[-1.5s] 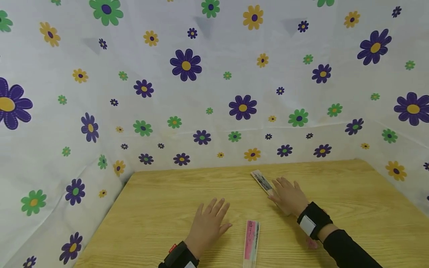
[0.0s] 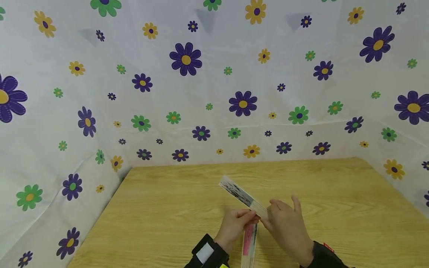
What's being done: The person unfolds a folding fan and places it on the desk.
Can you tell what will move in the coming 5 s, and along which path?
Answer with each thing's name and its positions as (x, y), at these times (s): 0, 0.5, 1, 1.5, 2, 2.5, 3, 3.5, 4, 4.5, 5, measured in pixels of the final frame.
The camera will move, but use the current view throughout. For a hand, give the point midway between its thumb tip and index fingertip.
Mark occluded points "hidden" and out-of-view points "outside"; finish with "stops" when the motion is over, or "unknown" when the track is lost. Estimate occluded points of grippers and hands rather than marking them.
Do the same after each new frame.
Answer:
white bird-and-blossom folding fan with tassel: (251, 204) (252, 210) (252, 206) (252, 203) (253, 199) (257, 198) (260, 196) (260, 192) (259, 190) (259, 186) (258, 182)
left hand: (248, 206) (248, 215) (247, 214) (247, 214) (244, 212) (243, 214) (242, 212) (238, 207) (236, 205) (233, 205) (231, 204)
right hand: (255, 211) (252, 222) (252, 218) (255, 214) (259, 208) (261, 209) (266, 209) (266, 207) (267, 204) (267, 202) (268, 200)

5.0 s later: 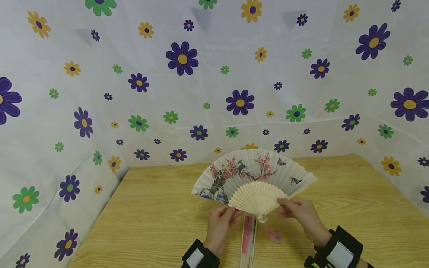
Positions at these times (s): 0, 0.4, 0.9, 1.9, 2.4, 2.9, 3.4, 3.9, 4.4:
white bird-and-blossom folding fan with tassel: (255, 181) (255, 180) (254, 181) (288, 172) (317, 178) (323, 181) stops
pink cherry-blossom folding fan: (248, 245) (248, 245) (248, 245) (248, 245) (248, 245) (248, 245) (247, 235) (250, 230) (242, 217)
left hand: (229, 203) (228, 202) (227, 201) (262, 183) (286, 184) (249, 190) (213, 222) (229, 248) (238, 231)
right hand: (266, 198) (266, 200) (269, 198) (288, 183) (316, 185) (296, 202) (232, 264) (234, 243) (243, 215)

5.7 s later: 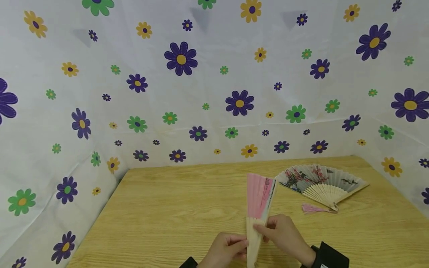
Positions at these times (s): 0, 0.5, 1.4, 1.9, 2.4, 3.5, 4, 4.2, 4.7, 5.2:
pink cherry-blossom folding fan: (257, 216) (256, 214) (252, 211) (249, 206) (248, 204) (245, 193) (245, 190) (245, 190) (239, 189) hidden
left hand: (242, 235) (241, 233) (238, 233) (236, 231) (234, 228) (229, 219) (227, 214) (227, 214) (220, 212) unknown
right hand: (247, 225) (250, 224) (253, 221) (256, 219) (258, 216) (260, 211) (260, 210) (261, 210) (252, 208) unknown

